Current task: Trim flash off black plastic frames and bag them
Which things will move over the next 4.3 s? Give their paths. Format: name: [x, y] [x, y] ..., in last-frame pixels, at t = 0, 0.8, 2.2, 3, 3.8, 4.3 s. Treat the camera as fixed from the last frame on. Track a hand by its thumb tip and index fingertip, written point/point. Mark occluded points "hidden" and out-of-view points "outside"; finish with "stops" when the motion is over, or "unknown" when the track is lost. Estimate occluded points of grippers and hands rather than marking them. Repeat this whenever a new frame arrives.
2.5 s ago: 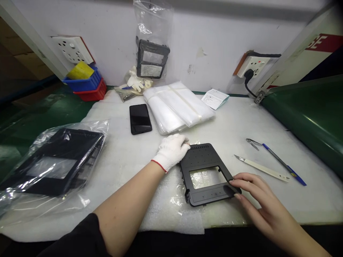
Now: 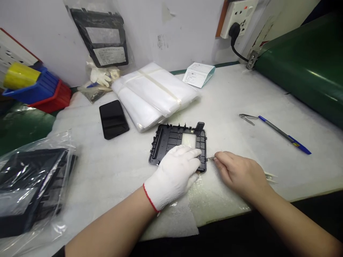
left hand: [198, 172]/[199, 168] [199, 172]/[201, 167] [199, 171]/[199, 168] [207, 175]/[201, 169] [205, 171]/[199, 169] [199, 172]/[208, 166]
right hand: [216, 160]/[221, 167] [216, 161]/[219, 164] [215, 160]/[217, 163] [218, 161]/[221, 165] [218, 163]/[220, 167] [229, 162]/[224, 162]

